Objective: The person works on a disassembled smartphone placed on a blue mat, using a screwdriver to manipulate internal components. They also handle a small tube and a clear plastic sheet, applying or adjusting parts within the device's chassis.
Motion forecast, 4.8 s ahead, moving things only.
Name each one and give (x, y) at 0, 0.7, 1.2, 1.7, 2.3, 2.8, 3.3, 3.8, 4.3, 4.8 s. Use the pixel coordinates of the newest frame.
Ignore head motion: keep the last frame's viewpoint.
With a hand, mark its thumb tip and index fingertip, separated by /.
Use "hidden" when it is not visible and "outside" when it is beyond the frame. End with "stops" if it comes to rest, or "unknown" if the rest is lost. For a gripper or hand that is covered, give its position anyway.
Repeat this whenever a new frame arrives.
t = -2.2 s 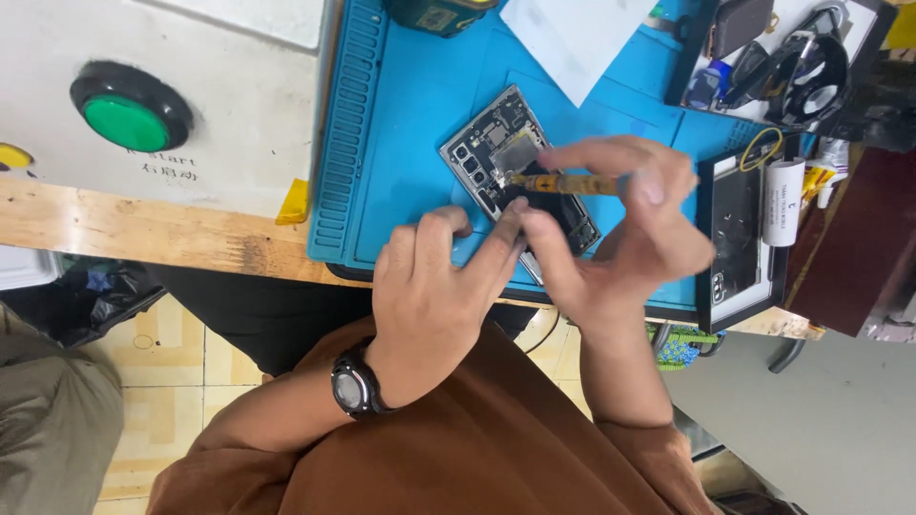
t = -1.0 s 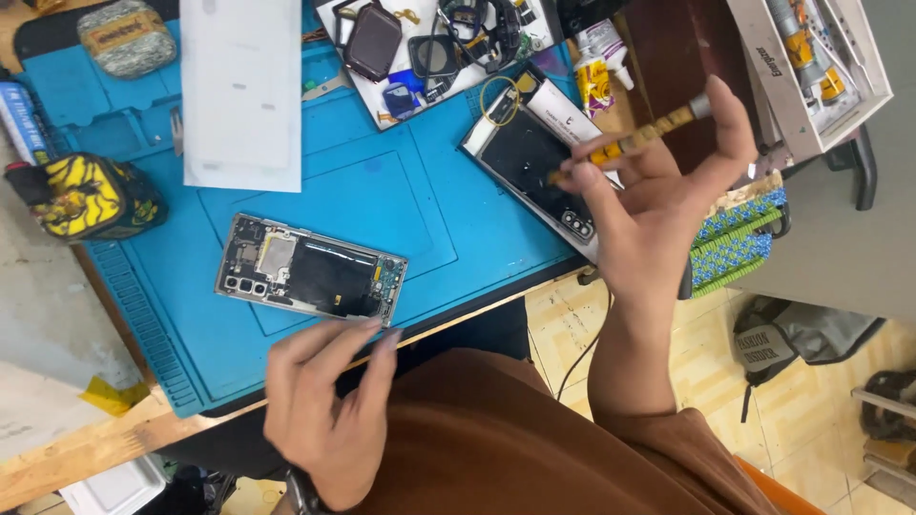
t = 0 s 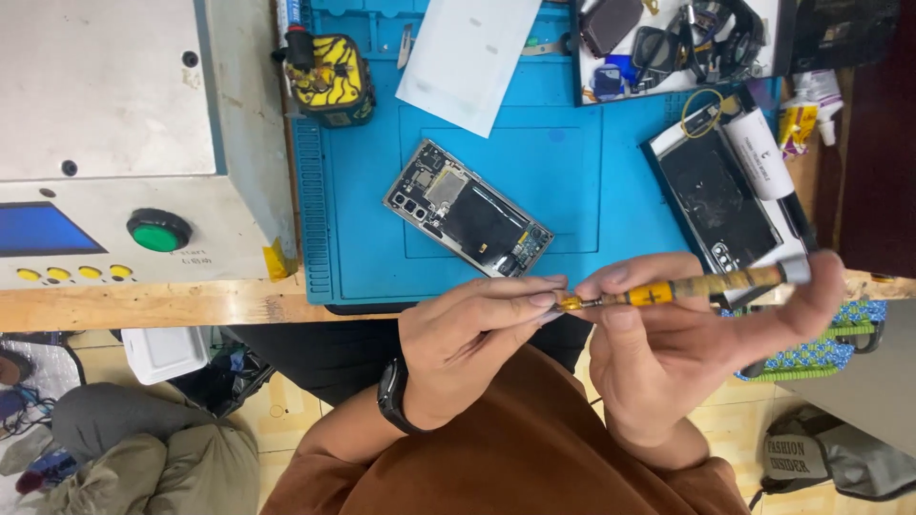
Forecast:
yellow precision screwdriver with silver cap: (681, 289) (465, 112) (442, 112) (434, 124) (420, 122) (426, 129) (427, 118) (641, 133) (825, 145) (820, 143)
left hand: (554, 318)/(548, 308) (458, 225)/(451, 206) (450, 217)/(455, 207) (476, 224)/(453, 206) (474, 232)/(450, 201) (478, 234)/(448, 201) (482, 239)/(456, 204) (490, 237)/(488, 214) (471, 236)/(472, 221) (463, 237)/(455, 231)
right hand: (608, 282)/(810, 266) (458, 137)/(465, 80) (438, 140)/(437, 85) (445, 148)/(435, 96) (441, 142)/(427, 99) (440, 147)/(431, 111) (432, 134)/(424, 100) (510, 154)/(549, 106) (766, 159)/outside (754, 152)/(913, 115)

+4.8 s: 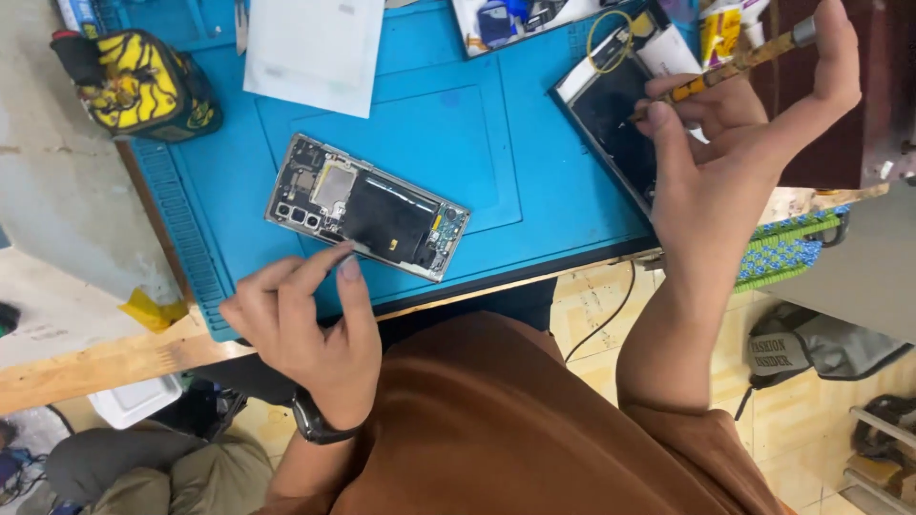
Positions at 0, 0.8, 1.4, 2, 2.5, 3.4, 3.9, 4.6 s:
yellow precision screwdriver with silver cap: (724, 72) (594, 212) (565, 211) (546, 205) (539, 206) (238, 207) (260, 190) (231, 205)
left hand: (347, 257)/(343, 248) (512, 291)/(495, 271) (481, 271)/(473, 264) (459, 270)/(458, 263) (450, 272)/(448, 264) (330, 285)/(337, 279) (315, 275)/(326, 269) (304, 277)/(323, 260)
right hand: (663, 89)/(816, 25) (559, 251)/(699, 136) (537, 251)/(630, 142) (514, 245)/(623, 139) (504, 245)/(618, 139) (277, 217)/(177, 207) (274, 207)/(229, 192) (292, 219)/(158, 209)

